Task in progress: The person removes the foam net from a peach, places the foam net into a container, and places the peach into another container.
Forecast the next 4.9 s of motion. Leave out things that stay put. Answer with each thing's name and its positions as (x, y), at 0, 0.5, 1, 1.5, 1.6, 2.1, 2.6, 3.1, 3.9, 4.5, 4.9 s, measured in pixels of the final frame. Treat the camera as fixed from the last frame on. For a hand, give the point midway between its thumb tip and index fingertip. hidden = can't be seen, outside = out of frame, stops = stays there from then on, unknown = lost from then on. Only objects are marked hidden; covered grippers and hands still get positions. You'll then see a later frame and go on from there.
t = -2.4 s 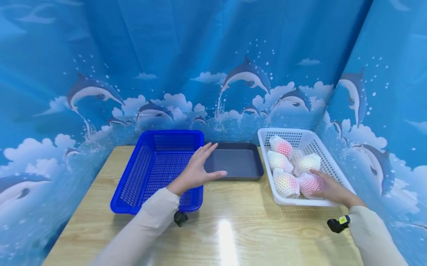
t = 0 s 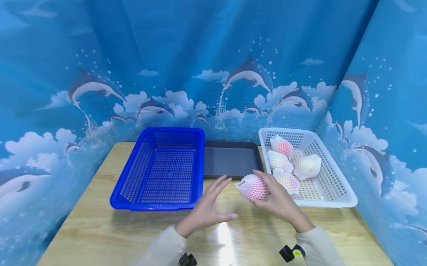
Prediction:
pink peach: (254, 188) (242, 201) (243, 203) (242, 204) stops
white foam net: (252, 188) (240, 201) (241, 203) (241, 204) (241, 204) stops
left hand: (234, 196) (233, 206) (230, 206) unknown
right hand: (252, 185) (244, 199) (244, 200) (243, 202) (242, 202) (242, 205) (245, 203) (264, 204) (251, 207) (241, 205) (241, 205)

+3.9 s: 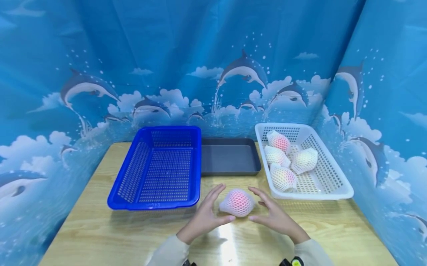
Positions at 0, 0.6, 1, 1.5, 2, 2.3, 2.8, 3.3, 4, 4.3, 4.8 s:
pink peach: (239, 202) (239, 202) (239, 202) (241, 199) (244, 196) (242, 194) (240, 192) (240, 193) (239, 193) (237, 193) (235, 193)
white foam net: (238, 203) (237, 202) (237, 202) (239, 199) (242, 196) (240, 194) (239, 192) (238, 193) (237, 193) stops
left hand: (229, 202) (228, 202) (228, 202) (229, 200) (221, 187) (217, 187) (219, 190) (220, 190) (218, 192) stops
right hand: (249, 202) (239, 200) (239, 200) (242, 197) (247, 194) (245, 193) (244, 191) (243, 192) (241, 192) (241, 192) (243, 195)

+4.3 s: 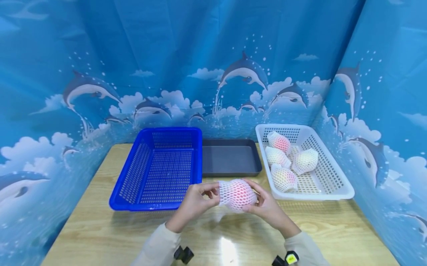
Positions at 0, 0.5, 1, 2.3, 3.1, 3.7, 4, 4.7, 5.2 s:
pink peach: (239, 194) (236, 193) (232, 194) (227, 197) (223, 197) (222, 196) (220, 194) (211, 189) (198, 184)
white foam net: (237, 194) (236, 193) (233, 194) (231, 197) (229, 197) (228, 196) (227, 194) (229, 190) (234, 185)
left hand: (219, 193) (219, 193) (222, 194) (222, 200) (220, 200) (220, 196) (217, 193) (210, 189) (197, 182)
right hand: (243, 193) (245, 196) (245, 196) (241, 203) (241, 198) (242, 195) (242, 192) (244, 190) (247, 185)

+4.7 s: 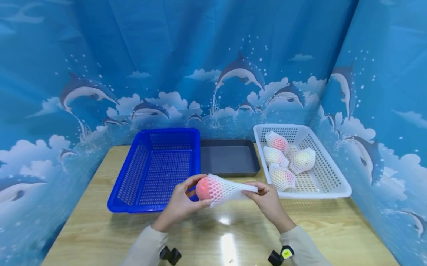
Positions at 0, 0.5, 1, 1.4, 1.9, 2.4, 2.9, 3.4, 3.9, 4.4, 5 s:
pink peach: (209, 189) (196, 184) (174, 178) (159, 182) (153, 182) (149, 186) stops
white foam net: (228, 190) (232, 185) (234, 179) (232, 174) (228, 167) (224, 159) (221, 152) (219, 160) (219, 163) stops
left hand: (208, 190) (195, 183) (171, 175) (158, 178) (150, 180) (146, 183) stops
right hand: (242, 189) (245, 185) (248, 179) (246, 175) (240, 169) (235, 160) (231, 154) (228, 161) (229, 160) (230, 159) (234, 149)

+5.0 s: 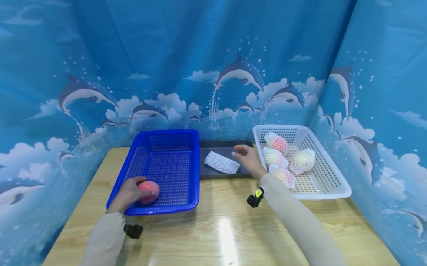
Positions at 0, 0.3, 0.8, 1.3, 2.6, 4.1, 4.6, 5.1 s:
yellow-pink peach in foam net: (284, 177) (284, 177) (284, 177) (281, 179) (283, 172) (241, 190) (236, 196) (232, 194)
left hand: (147, 185) (148, 182) (149, 174) (159, 169) (202, 181) unknown
right hand: (233, 150) (252, 148) (278, 164) (278, 170) (283, 165) (242, 185) (236, 193) (236, 193)

